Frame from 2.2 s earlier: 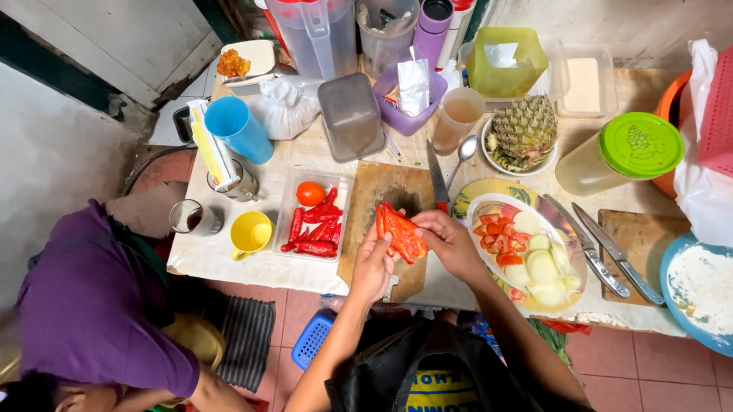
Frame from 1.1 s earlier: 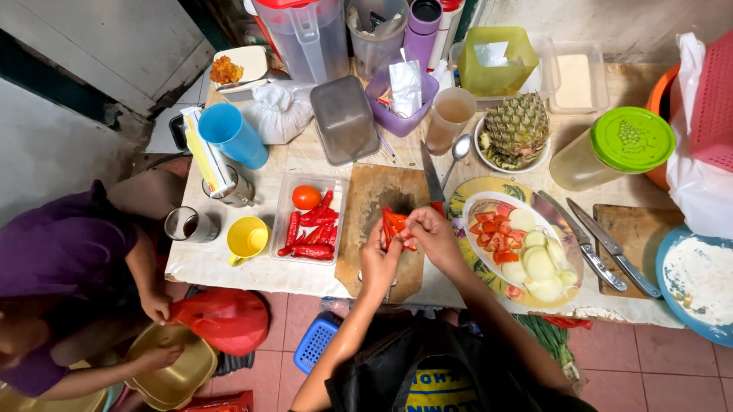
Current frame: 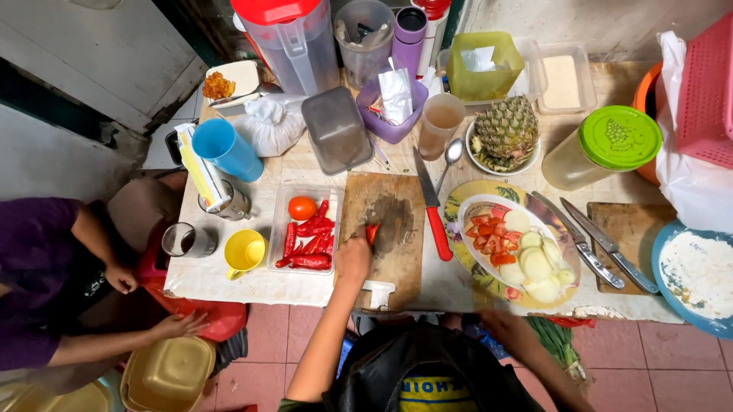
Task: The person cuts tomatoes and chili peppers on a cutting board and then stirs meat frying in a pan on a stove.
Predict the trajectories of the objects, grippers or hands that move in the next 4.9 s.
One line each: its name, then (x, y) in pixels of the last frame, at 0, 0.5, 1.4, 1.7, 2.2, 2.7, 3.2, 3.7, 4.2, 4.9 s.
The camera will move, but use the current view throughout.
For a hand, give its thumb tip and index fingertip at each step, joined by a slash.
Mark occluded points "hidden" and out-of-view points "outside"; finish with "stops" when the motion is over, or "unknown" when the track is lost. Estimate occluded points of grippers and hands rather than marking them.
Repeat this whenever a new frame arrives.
red-handled knife: (432, 206) (432, 206) (432, 206) (416, 194) (424, 227) (386, 245) stops
left hand: (360, 242)/(358, 228) (369, 239)/(358, 222) (367, 237)/(365, 223) (374, 241)/(367, 219) (372, 236)/(364, 218) (365, 232)/(360, 224) (375, 233)/(369, 232) stops
right hand: (486, 317)/(481, 314) (395, 241)/(401, 243) (385, 221)/(380, 218) (425, 213)/(429, 206) (431, 242)/(438, 227) (406, 278)/(410, 261) (406, 278)/(410, 267) (405, 274)/(414, 274) stops

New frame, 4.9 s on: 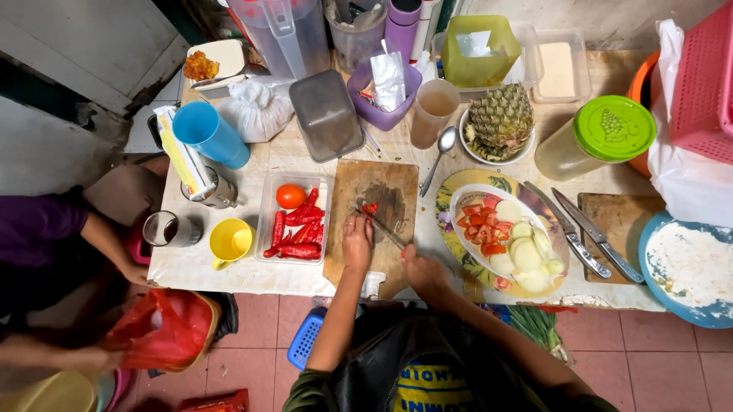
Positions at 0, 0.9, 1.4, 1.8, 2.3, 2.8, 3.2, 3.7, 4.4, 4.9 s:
right hand: (403, 261)/(412, 258) (397, 253)/(408, 251) (400, 261)/(410, 259) (404, 264)/(416, 257) (410, 265)/(415, 262) (406, 268)/(416, 266) (407, 265)/(418, 256) (394, 258)/(404, 256) (408, 250)/(415, 246) (406, 264)/(396, 237)

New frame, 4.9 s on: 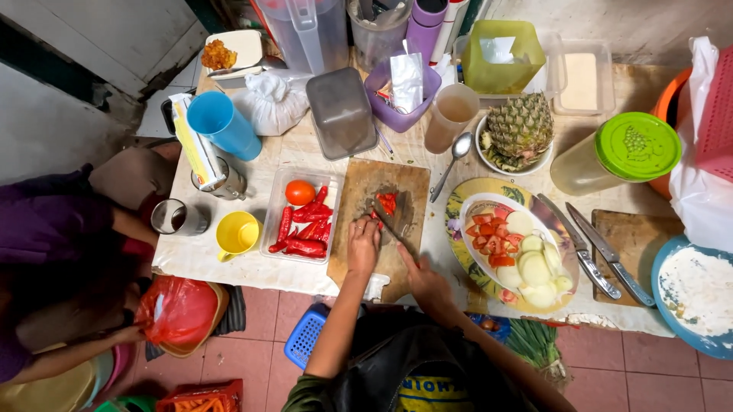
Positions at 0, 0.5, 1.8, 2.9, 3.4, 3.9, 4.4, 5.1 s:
red-handled knife: (393, 231) (392, 233) (383, 234) (395, 236) (392, 225) (388, 226) (389, 231) (392, 246)
right hand: (410, 274)/(402, 245) (415, 272)/(405, 244) (406, 269)/(390, 242) (419, 273)/(408, 246) (413, 256)/(403, 229) (405, 265)/(398, 238) (409, 266)/(399, 240) (416, 280)/(406, 252)

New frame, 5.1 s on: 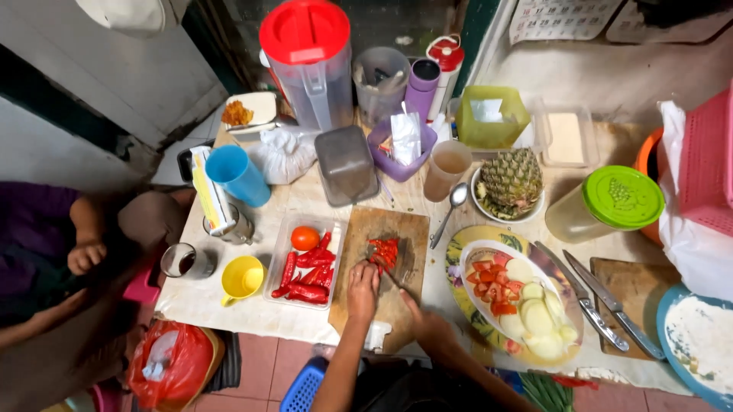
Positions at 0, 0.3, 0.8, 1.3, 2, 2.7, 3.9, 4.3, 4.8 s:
red-handled knife: (394, 282) (388, 265) (390, 273) (394, 278) (388, 267) stops
right hand: (417, 317)/(407, 287) (412, 307)/(398, 277) (413, 310)/(401, 280) (419, 321)/(409, 291) (408, 306)/(397, 276) (409, 313)/(401, 284) (409, 308)/(397, 281) stops

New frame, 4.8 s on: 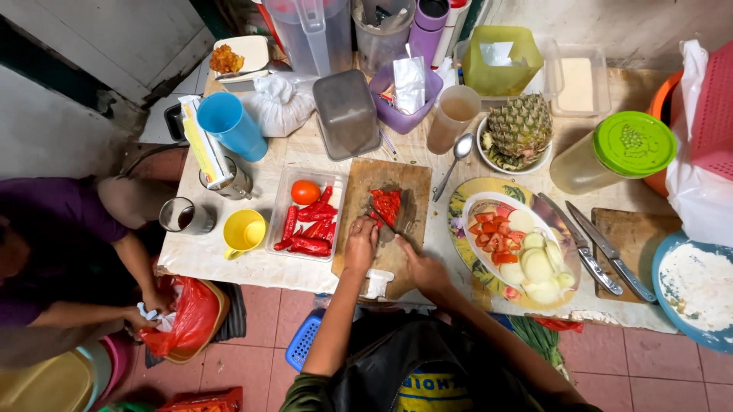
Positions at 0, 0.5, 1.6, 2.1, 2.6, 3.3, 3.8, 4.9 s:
red-handled knife: (391, 228) (388, 230) (387, 231) (390, 237) (390, 238) (388, 232) (386, 239) (384, 206)
left hand: (374, 228)/(374, 222) (374, 228)/(373, 223) (374, 230)/(374, 224) (373, 230)/(372, 225) (371, 227)/(370, 223) (370, 228)/(371, 226) (369, 229)/(371, 228) (298, 211)/(292, 205)
right hand: (409, 262)/(400, 236) (405, 256)/(394, 231) (402, 259)/(395, 233) (408, 271)/(401, 244) (406, 272)/(399, 245) (406, 265)/(399, 239) (405, 275)/(400, 248) (403, 230)/(392, 206)

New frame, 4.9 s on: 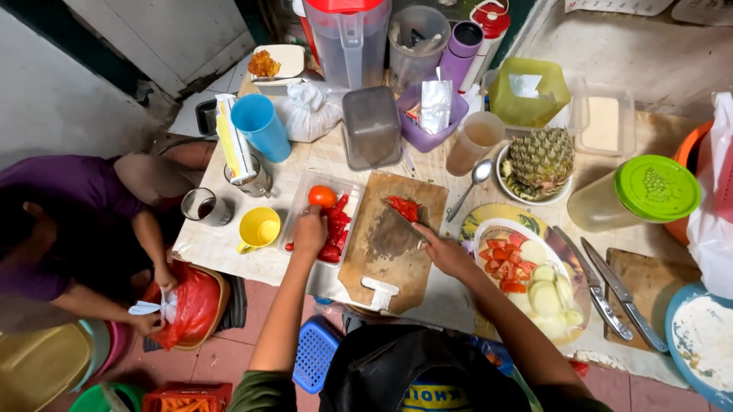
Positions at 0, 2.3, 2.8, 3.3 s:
right hand: (423, 247)/(415, 222) outside unknown

